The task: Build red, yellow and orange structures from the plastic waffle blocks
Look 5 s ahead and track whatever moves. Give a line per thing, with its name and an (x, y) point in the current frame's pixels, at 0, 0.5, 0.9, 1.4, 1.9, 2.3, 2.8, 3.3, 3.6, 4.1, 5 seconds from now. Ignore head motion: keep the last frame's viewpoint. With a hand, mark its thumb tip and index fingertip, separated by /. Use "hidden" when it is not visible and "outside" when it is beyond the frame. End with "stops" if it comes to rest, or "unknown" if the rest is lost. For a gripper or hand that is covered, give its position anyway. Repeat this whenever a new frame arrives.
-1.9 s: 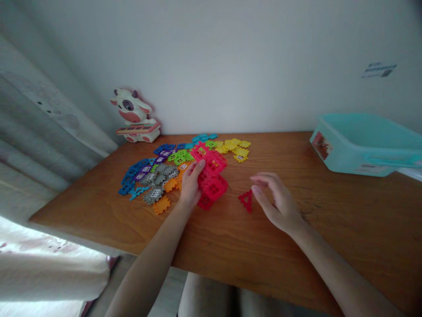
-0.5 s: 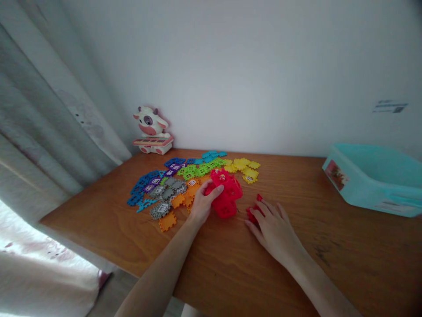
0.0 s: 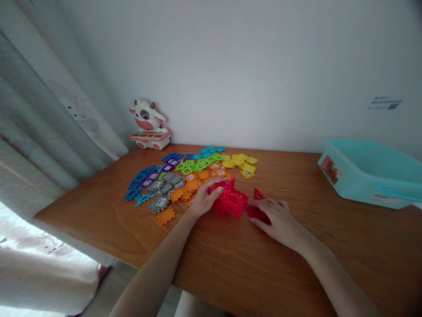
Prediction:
red waffle block structure: (229, 198) (228, 194) (224, 191) (231, 211) (228, 200) (230, 201) (230, 203) (228, 203) (228, 203) stops
red square waffle tile: (257, 212) (257, 211) (260, 210) (260, 210) (262, 209) (263, 209) (264, 215) (266, 203) (258, 204) (247, 211) (247, 214)
left hand: (225, 190)/(225, 181) (219, 178)/(228, 184) (220, 183)/(232, 193) (227, 185)/(235, 192) (232, 207)/(231, 183) (233, 212)/(230, 190) (234, 215)/(228, 191) (234, 215)/(232, 192) (234, 215)/(233, 192) (235, 223)/(236, 195) (235, 221)/(234, 195)
right hand: (252, 216)/(247, 205) (252, 214)/(248, 204) (251, 209)/(248, 193) (244, 210)/(245, 201) (254, 211)/(255, 199) (257, 213)/(259, 204) (260, 219)/(265, 205) (259, 199)/(258, 202) (253, 207)/(251, 199) (245, 216)/(237, 201) (245, 218)/(244, 217)

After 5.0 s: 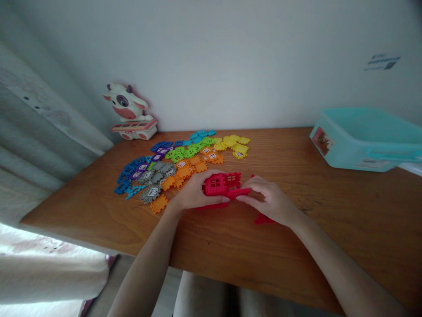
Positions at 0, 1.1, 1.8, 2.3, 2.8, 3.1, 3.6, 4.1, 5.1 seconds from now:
red waffle block structure: (221, 188) (222, 187) (224, 188) (215, 172) (227, 177) (228, 177) (231, 175) (219, 168) (233, 175)
red triangular waffle tile: (253, 177) (253, 177) (253, 177) (253, 177) (253, 177) (253, 177) (253, 177) (251, 181) (262, 183)
left hand: (227, 201)/(225, 176) (227, 201)/(224, 175) (227, 203)/(226, 177) (219, 172)/(207, 156) (215, 164)/(216, 162) (221, 169)/(219, 165) (227, 177)/(222, 166) (226, 173)/(212, 166) (236, 194)/(221, 159)
right hand: (237, 197)/(236, 196) (235, 200)/(235, 194) (235, 200)/(240, 191) (238, 189)/(243, 172) (234, 190)/(238, 171) (238, 189)/(240, 168) (242, 189)/(244, 165) (252, 182)/(254, 176) (262, 185)/(253, 179)

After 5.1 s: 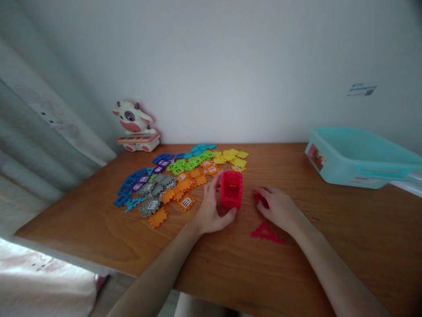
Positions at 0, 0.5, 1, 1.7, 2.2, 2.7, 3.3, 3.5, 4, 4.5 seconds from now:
red waffle block structure: (231, 189) (236, 190) (236, 190) (238, 194) (229, 202) (229, 202) (231, 203) (230, 202) (225, 196) (225, 198)
left hand: (234, 209)/(220, 173) (239, 210)/(224, 178) (234, 211)/(225, 179) (237, 216)/(223, 179) (234, 221)/(230, 191) (234, 220)/(228, 191) (233, 219)/(230, 183) (232, 216)/(231, 184) (229, 206)/(223, 178) (226, 208)/(224, 180)
right hand: (260, 200)/(252, 193) (261, 195)/(258, 195) (256, 187)/(247, 184) (243, 209)/(241, 186) (259, 190)/(243, 188) (247, 199)/(243, 196) (248, 193)/(245, 195) (250, 193)/(246, 195) (249, 194)/(246, 193) (251, 199)/(253, 196)

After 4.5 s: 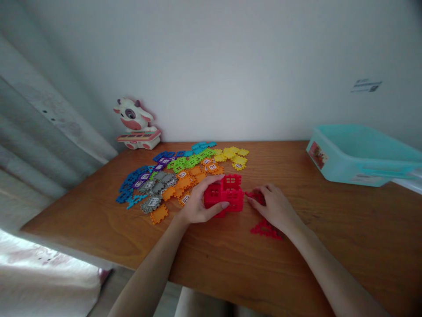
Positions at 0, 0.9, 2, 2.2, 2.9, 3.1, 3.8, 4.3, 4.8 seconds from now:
red waffle block structure: (225, 195) (223, 194) (220, 189) (217, 184) (220, 187) (220, 187) (224, 181) (225, 188) (231, 181)
red triangular waffle tile: (256, 196) (256, 196) (262, 179) (261, 179) (262, 177) (261, 178) (249, 144) (252, 155) (251, 173)
left hand: (226, 205)/(223, 177) (224, 203)/(221, 177) (221, 193)/(214, 171) (223, 192)/(213, 171) (224, 196)/(217, 174) (225, 195)/(217, 173) (215, 164)/(220, 162) (215, 168)/(224, 171) (220, 173)/(219, 170)
right hand: (251, 196)/(253, 193) (252, 197)/(252, 195) (257, 178)/(254, 180) (256, 180)/(253, 178) (262, 178)/(262, 169) (259, 180)/(261, 174) (245, 147)/(243, 142) (253, 157)/(253, 153) (241, 176)/(248, 171)

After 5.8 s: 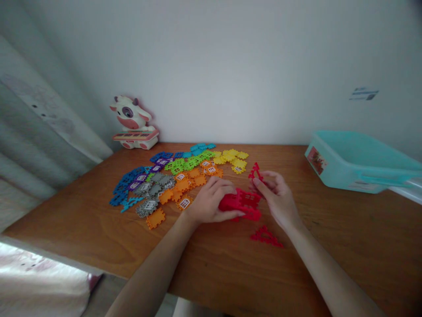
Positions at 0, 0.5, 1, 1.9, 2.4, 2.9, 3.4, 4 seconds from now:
red waffle block structure: (240, 204) (236, 197) (234, 195) (233, 198) (235, 201) stops
red triangular waffle tile: (256, 175) (253, 178) (252, 177) (252, 182) (249, 179) (245, 185) stops
left hand: (239, 216)/(240, 197) (239, 205)/(237, 187) (237, 202)/(234, 181) (237, 205)/(239, 188) (237, 211)/(237, 187) (238, 213)/(238, 188) stops
right hand: (254, 179)/(259, 174) (250, 184)/(249, 179) (253, 183)/(249, 179) (251, 186)/(254, 190) (251, 184)/(249, 180) (248, 190)/(245, 184) (250, 191)/(246, 186) (246, 191)/(242, 190)

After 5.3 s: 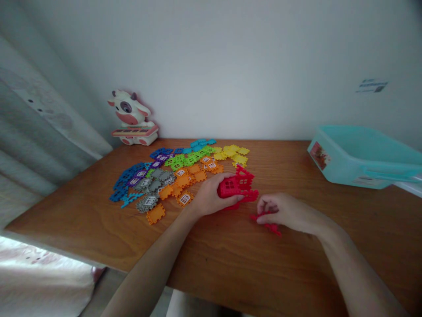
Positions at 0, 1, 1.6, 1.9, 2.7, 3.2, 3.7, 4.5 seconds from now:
red triangular waffle tile: (266, 222) (268, 170) (265, 169) (271, 173) (254, 175) (246, 182) stops
right hand: (258, 217)/(262, 217) (269, 174)/(267, 167) (267, 174)/(271, 164) (271, 172)/(277, 175) (257, 183)/(258, 175) (249, 188)/(248, 181) stops

